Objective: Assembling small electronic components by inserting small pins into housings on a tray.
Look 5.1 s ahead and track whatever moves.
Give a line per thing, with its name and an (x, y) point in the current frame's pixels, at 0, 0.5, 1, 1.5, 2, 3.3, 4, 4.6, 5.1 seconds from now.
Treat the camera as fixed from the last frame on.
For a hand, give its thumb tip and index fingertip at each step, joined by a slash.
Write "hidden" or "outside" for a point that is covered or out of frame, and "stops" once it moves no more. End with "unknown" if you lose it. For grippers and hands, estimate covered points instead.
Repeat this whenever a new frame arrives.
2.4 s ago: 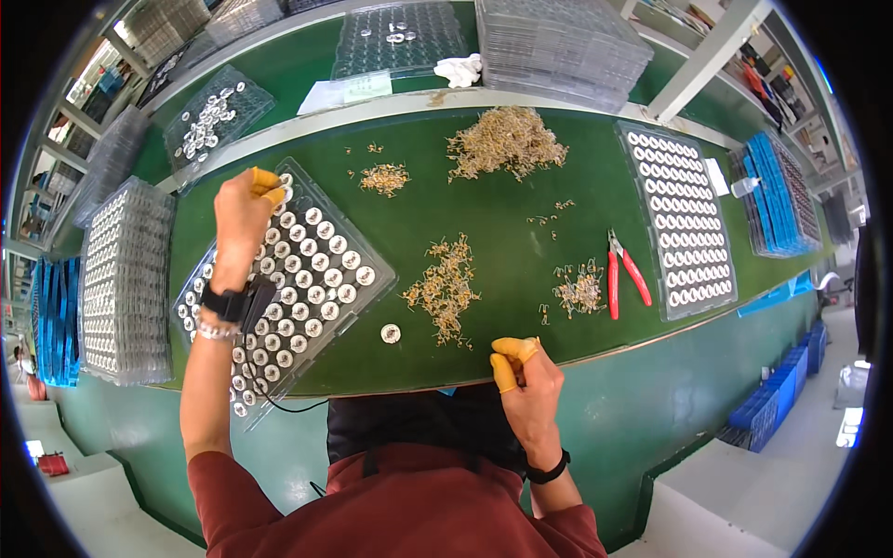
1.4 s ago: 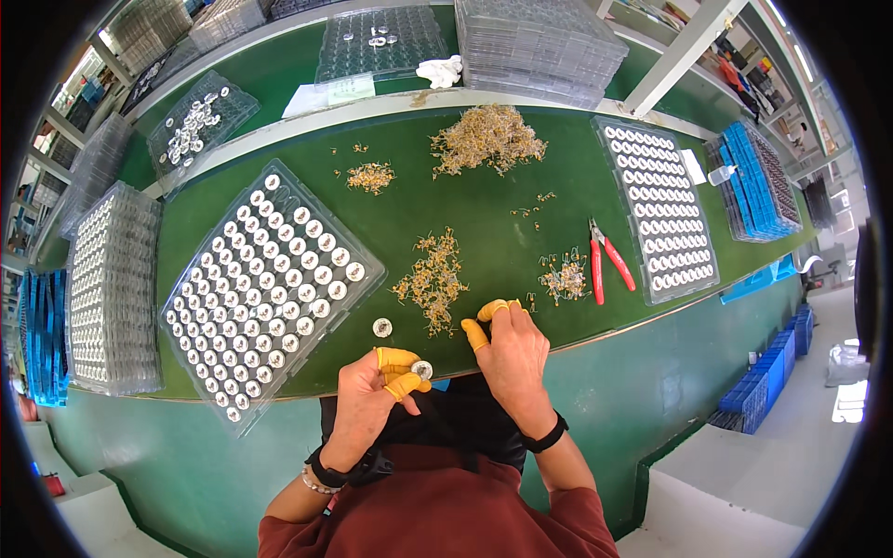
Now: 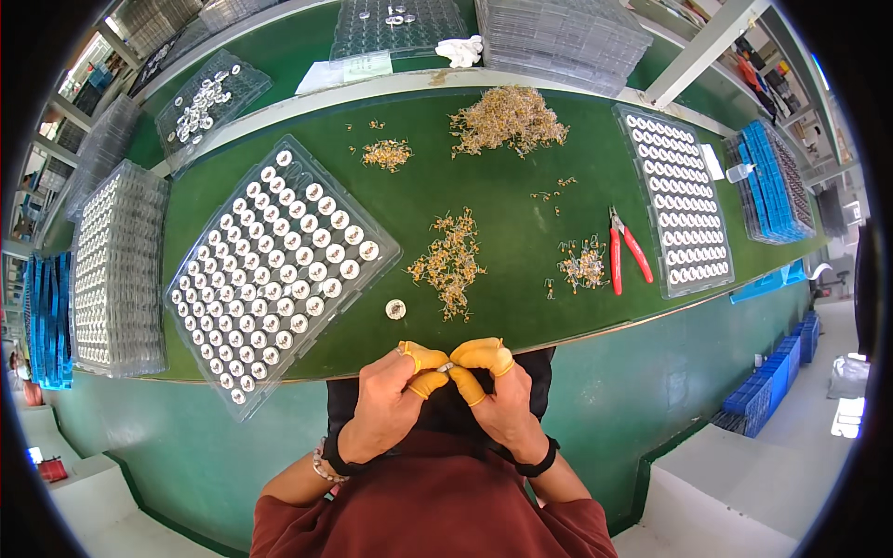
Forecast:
round white housing: (445, 367) (416, 352) (425, 352) (441, 361) (446, 373) (376, 341) (293, 179) (303, 181) (303, 181)
round white housing: (283, 158) (283, 158) (283, 158) (283, 158) (283, 158) (283, 158) (285, 161) (286, 163) (437, 351)
left hand: (441, 374)/(440, 361) (409, 353)/(418, 337) (417, 352)/(429, 335) (436, 365)/(436, 355) (443, 377)/(444, 369) (368, 339)/(371, 330) (294, 179)/(291, 175) (280, 159)/(275, 156) (423, 349)/(420, 333)
right hand: (449, 371)/(460, 358) (468, 335)/(478, 322) (512, 314)/(515, 300) (486, 336)/(491, 327) (459, 368)/(462, 355) (469, 332)/(471, 320) (481, 318)/(486, 311) (496, 326)/(501, 319) (471, 351)/(477, 343)

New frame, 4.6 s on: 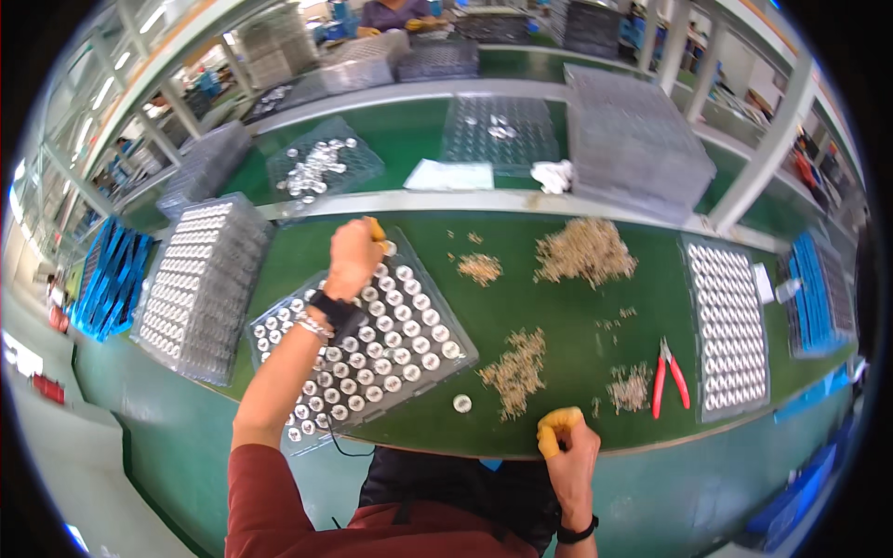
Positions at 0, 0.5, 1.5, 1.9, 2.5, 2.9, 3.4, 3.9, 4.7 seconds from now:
round white housing: (388, 248) (491, 439) (495, 457) (492, 455) (468, 437) (488, 460) (488, 467) (487, 464) (385, 268)
left hand: (382, 242)/(378, 238) (478, 436)/(478, 423) (485, 458)/(490, 449) (483, 465)/(487, 448) (459, 437)/(473, 424) (485, 460)/(489, 447) (483, 471)/(485, 460) (483, 473)/(484, 459) (381, 268)/(378, 264)
right hand: (542, 428)/(548, 423) (517, 445)/(524, 440) (497, 460)/(507, 453) (489, 458)/(510, 448) (520, 417)/(531, 414) (510, 458)/(515, 452) (497, 464)/(504, 457) (495, 467)/(501, 462) (525, 429)/(532, 417)

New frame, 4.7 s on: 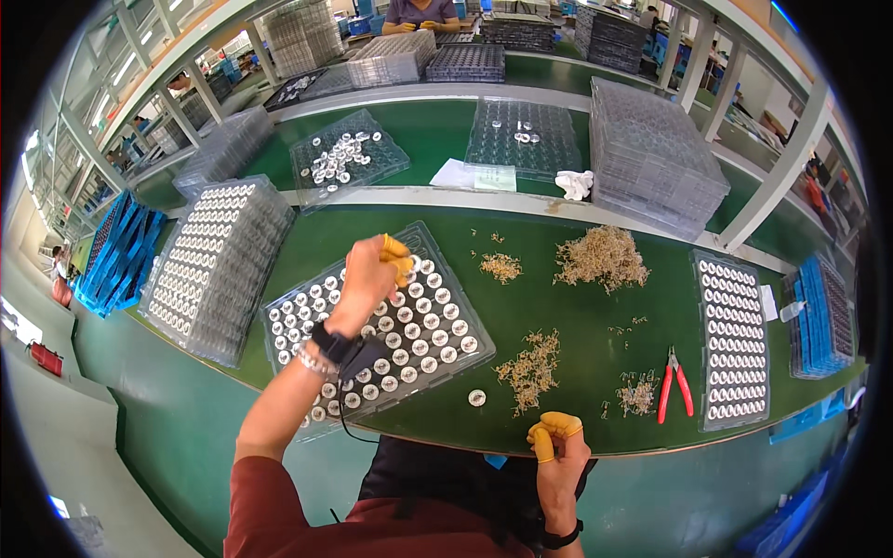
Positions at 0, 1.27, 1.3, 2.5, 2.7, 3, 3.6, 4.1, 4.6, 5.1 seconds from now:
round white housing: hidden (411, 319) (419, 334) (483, 440) (480, 441) (485, 443) (505, 456) (503, 460) stops
left hand: (408, 262)/(404, 258) (391, 319)/(400, 304) (400, 336)/(408, 320) (477, 442)/(483, 435) (475, 445)/(480, 436) (480, 447)/(483, 439) (497, 462)/(500, 452) (496, 463)/(499, 458) (493, 464)/(497, 456) (489, 468)/(493, 459)
right hand: (537, 430)/(545, 419) (533, 414)/(544, 403) (531, 412)/(542, 400) (548, 419)/(554, 409) (543, 422)/(550, 415) (540, 425)/(550, 419) (524, 455)/(530, 448) (508, 462)/(519, 456) (504, 463)/(512, 456) (498, 470)/(506, 459)

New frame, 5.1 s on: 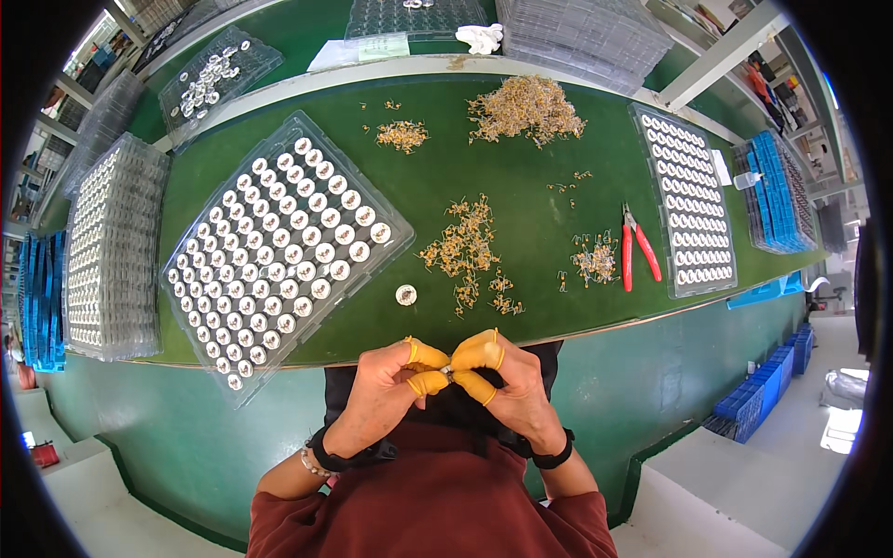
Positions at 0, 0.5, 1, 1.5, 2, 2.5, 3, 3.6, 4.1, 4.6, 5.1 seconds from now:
round white housing: (448, 371) (440, 358) (430, 347) (433, 349) (434, 350) (440, 353) (445, 358) (448, 362) (445, 362) (451, 363) (454, 362)
left hand: (443, 376)/(445, 365) (436, 367)/(439, 349) (424, 349)/(435, 332) (427, 350)/(439, 334) (431, 353)/(439, 336) (436, 355)/(441, 343) (440, 361)/(443, 348) (443, 365)/(447, 351) (441, 365)/(444, 352) (448, 364)/(449, 353) (449, 365)/(452, 355)
right hand: (455, 377)/(459, 364) (447, 364)/(460, 347) (479, 296)/(487, 285) (496, 301)/(502, 289) (501, 296)/(507, 289) (555, 288)/(561, 279) (523, 314)/(528, 302) (569, 294)/(577, 289) (517, 314)/(524, 307) (527, 312)/(531, 305) (541, 300)/(545, 293)

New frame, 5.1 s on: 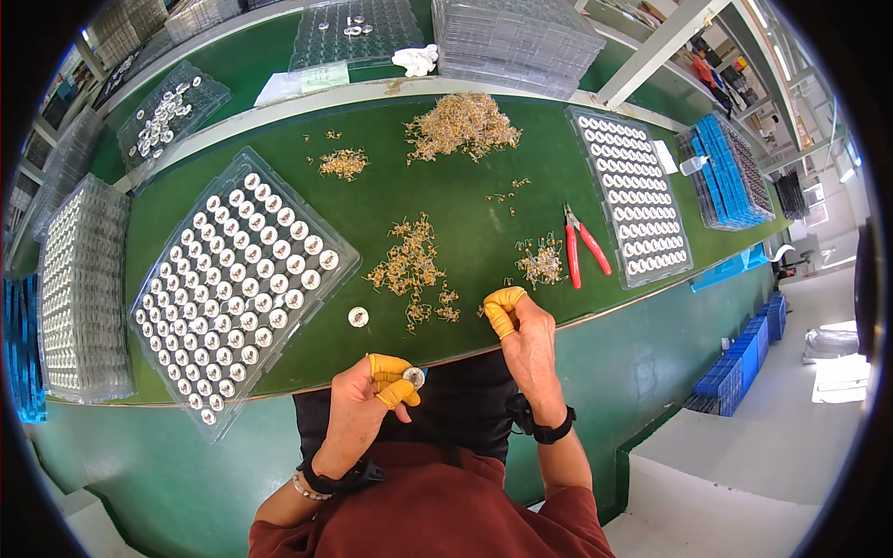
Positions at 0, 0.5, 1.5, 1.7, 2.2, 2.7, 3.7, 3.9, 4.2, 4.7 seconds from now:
round white housing: (413, 377) (412, 378) (407, 381) (410, 379) (412, 385) (421, 382) (422, 389) (441, 390) (430, 392) (423, 390)
left hand: (409, 380)/(411, 370) (408, 381)/(408, 370) (401, 384)/(404, 371) (404, 384)/(407, 369) (407, 388)/(409, 375) (418, 386)/(417, 373) (420, 391)/(421, 383) (434, 395)/(434, 381) (426, 399)/(426, 385) (418, 394)/(420, 384)
right hand: (491, 308)/(495, 301) (499, 332)/(504, 320) (527, 277)/(534, 266) (508, 312)/(517, 302) (482, 341)/(488, 327) (496, 333)/(500, 329) (472, 366)/(478, 359) (458, 381)/(463, 375) (444, 388)/(447, 380) (436, 392)/(442, 386)

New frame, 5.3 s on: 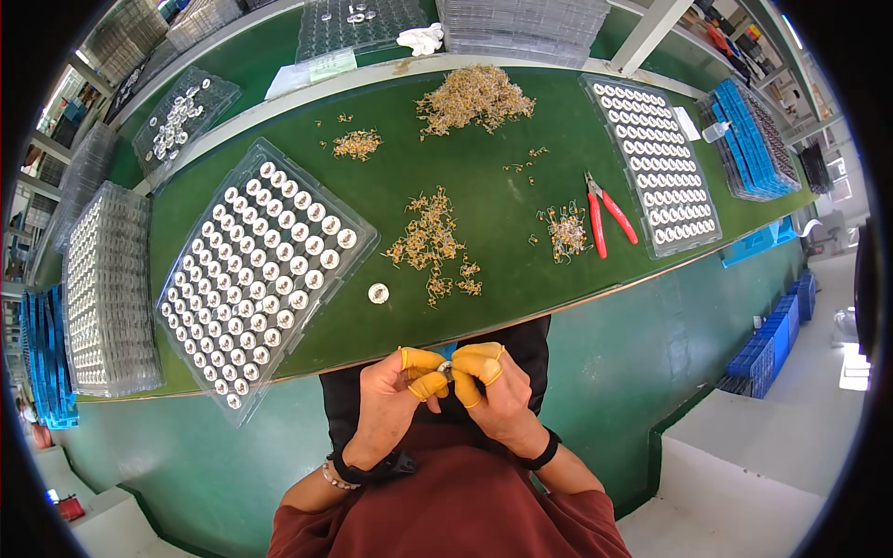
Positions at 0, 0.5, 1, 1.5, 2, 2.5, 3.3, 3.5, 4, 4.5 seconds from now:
round white housing: (445, 368) (446, 367) (404, 344) (431, 357) (437, 361) (317, 322) (250, 160) stops
round white housing: (253, 187) (253, 187) (253, 187) (253, 187) (253, 187) (253, 187) (254, 187) (255, 187) (256, 188) (381, 329)
left hand: (440, 374)/(442, 363) (441, 379)/(437, 356) (396, 346)/(405, 330) (426, 360)/(427, 343) (434, 371)/(433, 356) (324, 321)/(323, 312) (258, 164)/(250, 163) (250, 168)/(245, 164) (254, 190)/(248, 184) (378, 334)/(375, 321)
right hand: (454, 368)/(461, 360) (449, 369)/(462, 357) (437, 315)/(447, 303) (451, 347)/(452, 337) (448, 357)/(452, 347) (472, 337)/(477, 331) (459, 325)/(464, 321) (460, 325)/(466, 322) (460, 325)/(465, 321) (424, 329)/(430, 317)

